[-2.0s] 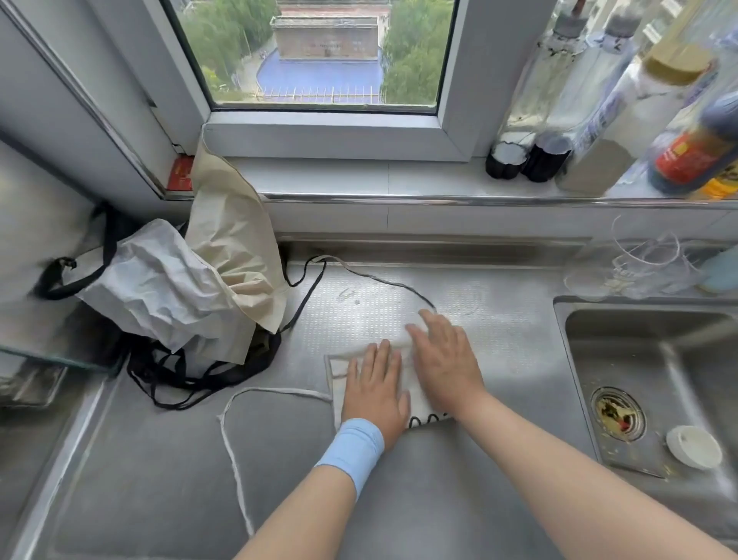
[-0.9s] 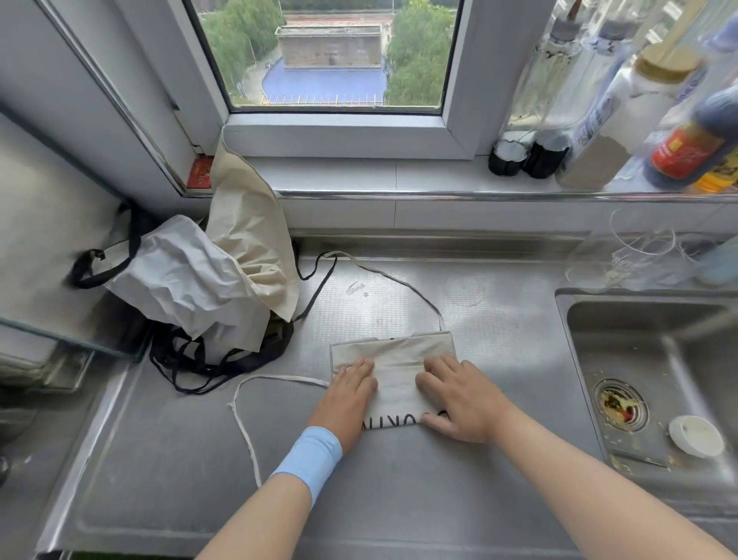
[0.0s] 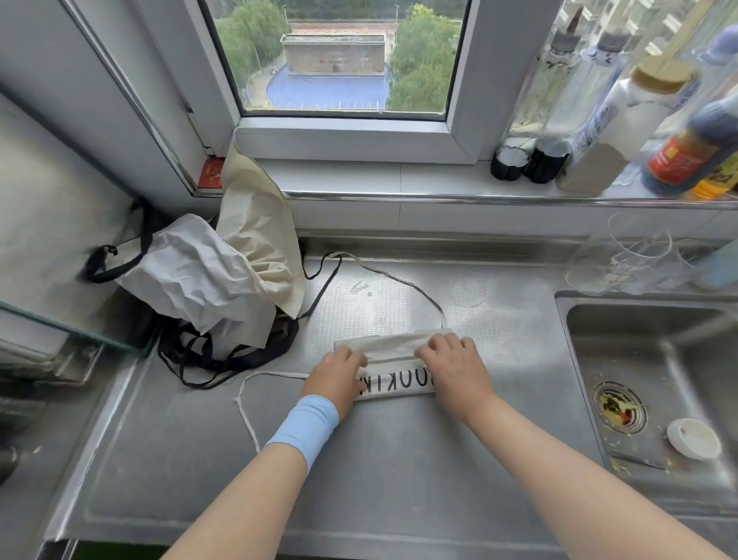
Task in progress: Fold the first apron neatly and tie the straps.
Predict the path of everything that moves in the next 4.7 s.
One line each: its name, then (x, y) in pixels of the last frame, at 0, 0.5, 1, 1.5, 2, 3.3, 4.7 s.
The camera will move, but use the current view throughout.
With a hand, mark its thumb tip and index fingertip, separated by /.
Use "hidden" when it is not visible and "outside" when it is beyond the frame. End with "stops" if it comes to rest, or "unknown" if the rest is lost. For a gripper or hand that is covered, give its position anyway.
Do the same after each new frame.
cream apron with white straps: (394, 366) (395, 364) (389, 361) (395, 360) (389, 351) (304, 349) (255, 329)
left hand: (358, 379)/(362, 366) (365, 406)/(368, 390) (357, 367)/(352, 358) (362, 398)/(368, 381) (357, 341)/(352, 336) (296, 374)/(310, 366) (273, 349)/(276, 345)
right hand: (448, 375)/(428, 365) (429, 394)/(431, 380) (424, 362)/(424, 354) (422, 389)/(429, 376) (423, 340)/(419, 325) (338, 349)/(315, 323) (228, 277)/(237, 283)

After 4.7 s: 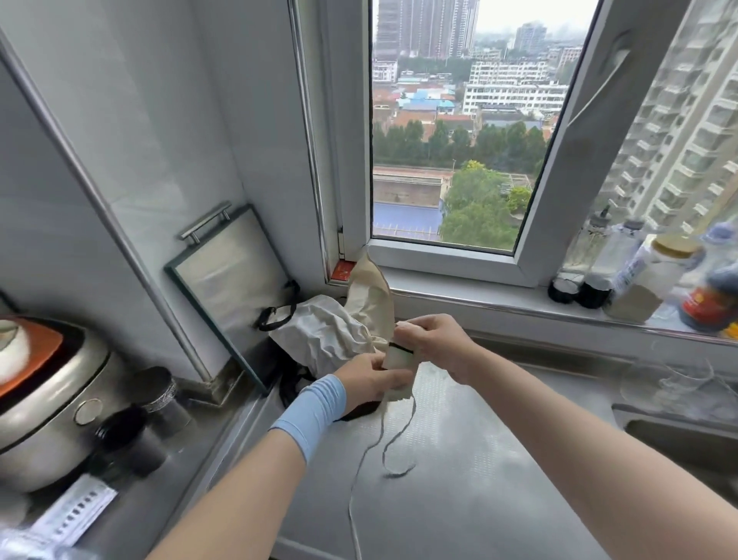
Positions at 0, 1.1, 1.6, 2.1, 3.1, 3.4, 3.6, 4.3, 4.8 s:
cream apron with white straps: (400, 364) (399, 322) (414, 345) (407, 359) (410, 382) (399, 382) (374, 396) (401, 387) (393, 446)
left hand: (412, 377)/(408, 378) (418, 330)/(402, 345) (413, 363)/(414, 354) (402, 336)/(404, 348) (415, 374)/(412, 387) (384, 366)/(387, 391) (355, 375)/(358, 386) (398, 383)/(401, 372) (389, 441)/(393, 449)
right hand: (393, 328)/(391, 335) (427, 331)/(427, 344) (410, 322)/(408, 327) (423, 302)/(424, 283) (421, 357)/(417, 368) (399, 352)/(397, 355) (403, 369)/(395, 380) (410, 364)/(396, 388) (394, 451)/(389, 424)

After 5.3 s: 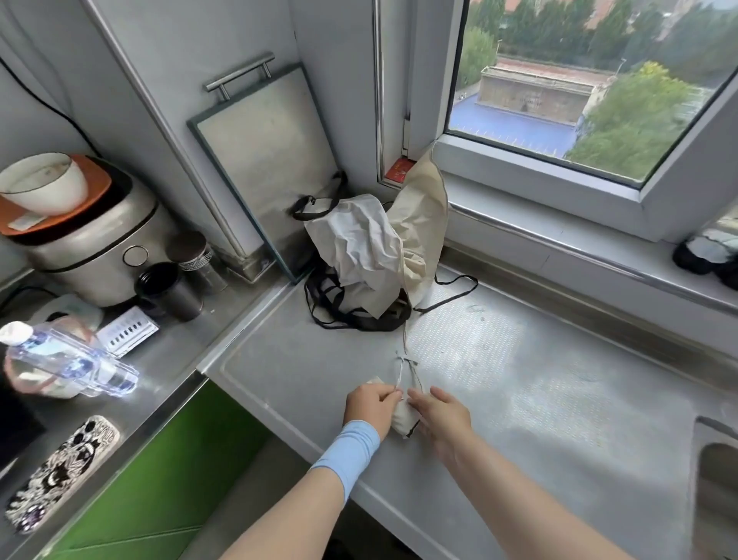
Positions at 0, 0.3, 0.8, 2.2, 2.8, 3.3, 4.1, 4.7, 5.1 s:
cream apron with white straps: (401, 412) (405, 417) (394, 419) (384, 418) (383, 412) (382, 408) (396, 409) (392, 413) (396, 420)
left hand: (398, 390)/(398, 404) (399, 388)/(398, 403) (399, 404)/(406, 403) (347, 418)/(360, 428) (357, 406)/(339, 426) (354, 404)/(352, 428) (393, 374)/(395, 383) (395, 386)/(388, 403) (405, 398)/(397, 404)
right hand: (406, 396)/(424, 392) (415, 391)/(409, 398) (399, 392)/(396, 396) (399, 401)/(404, 408) (399, 396)/(400, 403) (401, 402)/(402, 405) (391, 377)/(394, 380) (409, 395)/(413, 403) (410, 374)/(403, 379)

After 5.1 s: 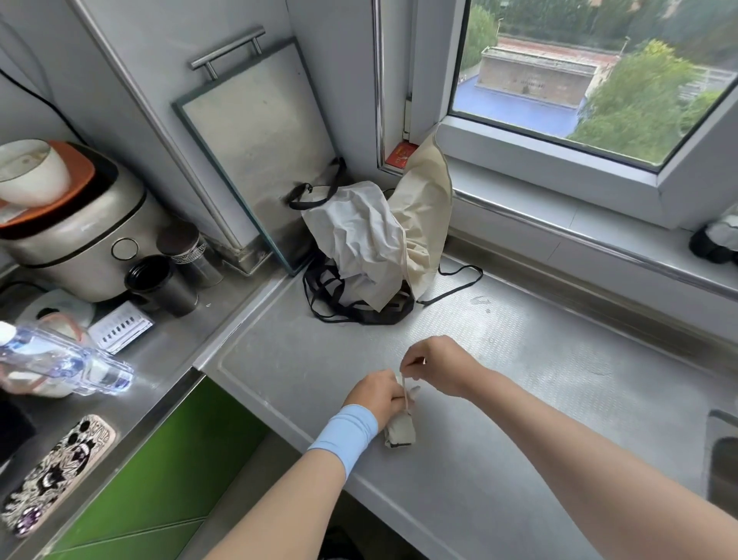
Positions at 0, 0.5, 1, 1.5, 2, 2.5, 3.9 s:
cream apron with white straps: (400, 418) (401, 413) (395, 415) (396, 412) (400, 407) (403, 404) (369, 344)
left hand: (410, 395)/(400, 401) (391, 397)/(385, 407) (390, 394)/(393, 406) (378, 400)/(388, 410) (377, 397)/(389, 403) (373, 399)/(382, 404) (364, 365)/(361, 336)
right hand: (414, 371)/(407, 376) (396, 415)/(401, 389) (392, 406)/(395, 409) (397, 396)/(408, 411) (408, 393)/(427, 403) (428, 399)/(436, 406) (375, 357)/(378, 343)

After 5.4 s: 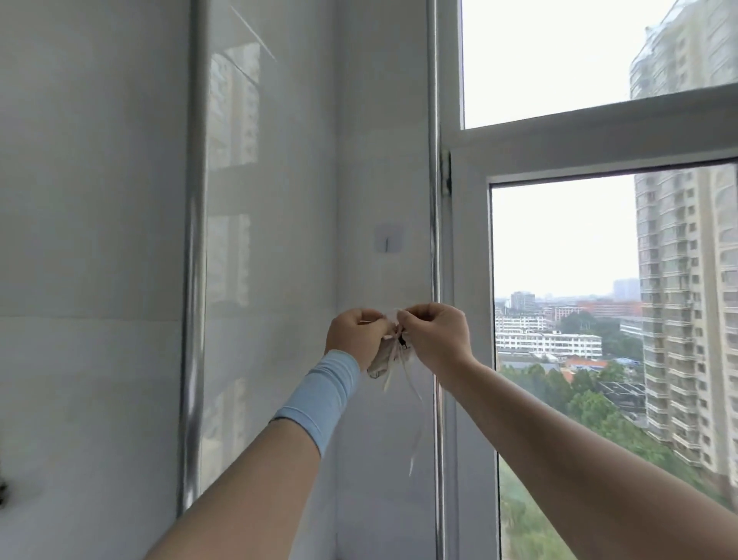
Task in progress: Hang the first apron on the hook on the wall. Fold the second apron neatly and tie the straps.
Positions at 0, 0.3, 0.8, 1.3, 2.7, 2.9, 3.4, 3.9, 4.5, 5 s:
cream apron with white straps: (389, 349) (388, 285) (387, 280) (382, 301) hidden hidden hidden hidden hidden hidden
left hand: (391, 328)/(385, 324) (379, 263)/(387, 259) (374, 258)/(383, 259) (373, 289)/(374, 300) outside outside outside outside outside outside
right hand: (401, 314)/(399, 321) (394, 251)/(390, 256) (397, 254)/(393, 257) (396, 275)/(389, 275) outside outside outside outside outside outside

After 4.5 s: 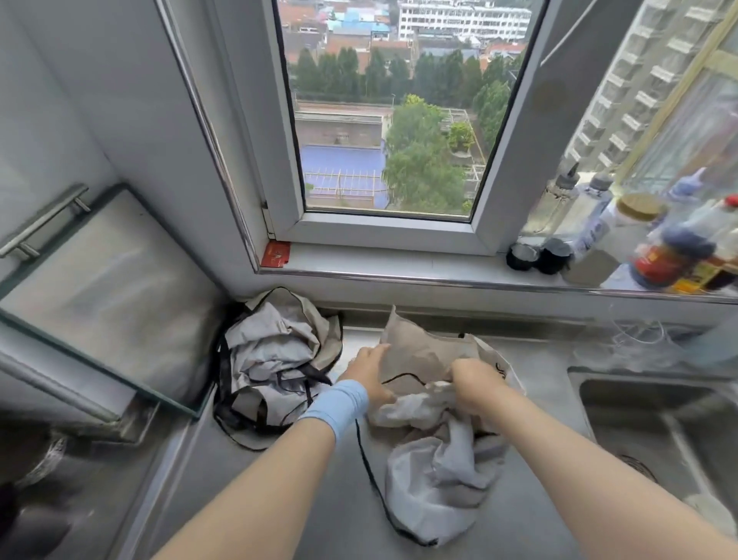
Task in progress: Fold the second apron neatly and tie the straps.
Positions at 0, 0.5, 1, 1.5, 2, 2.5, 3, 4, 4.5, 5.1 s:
beige "washing" apron with black straps: (438, 427) (451, 431) (442, 429) (371, 483) (343, 518) (373, 541) outside outside hidden hidden
left hand: (396, 397)/(388, 344) (398, 390)/(406, 393) (470, 455)/(423, 386) (310, 478)/(318, 452) (362, 558)/(376, 496) (363, 439)/(374, 413) (328, 515)/(328, 489) (265, 215)/(369, 192) unknown
right hand: (457, 395)/(449, 394) (481, 349)/(479, 321) (443, 405)/(451, 411) (390, 497)/(381, 427) (442, 544)/(425, 533) (431, 410)/(487, 369) (374, 447)/(355, 409) (519, 394)/(490, 378) outside/(708, 239) unknown

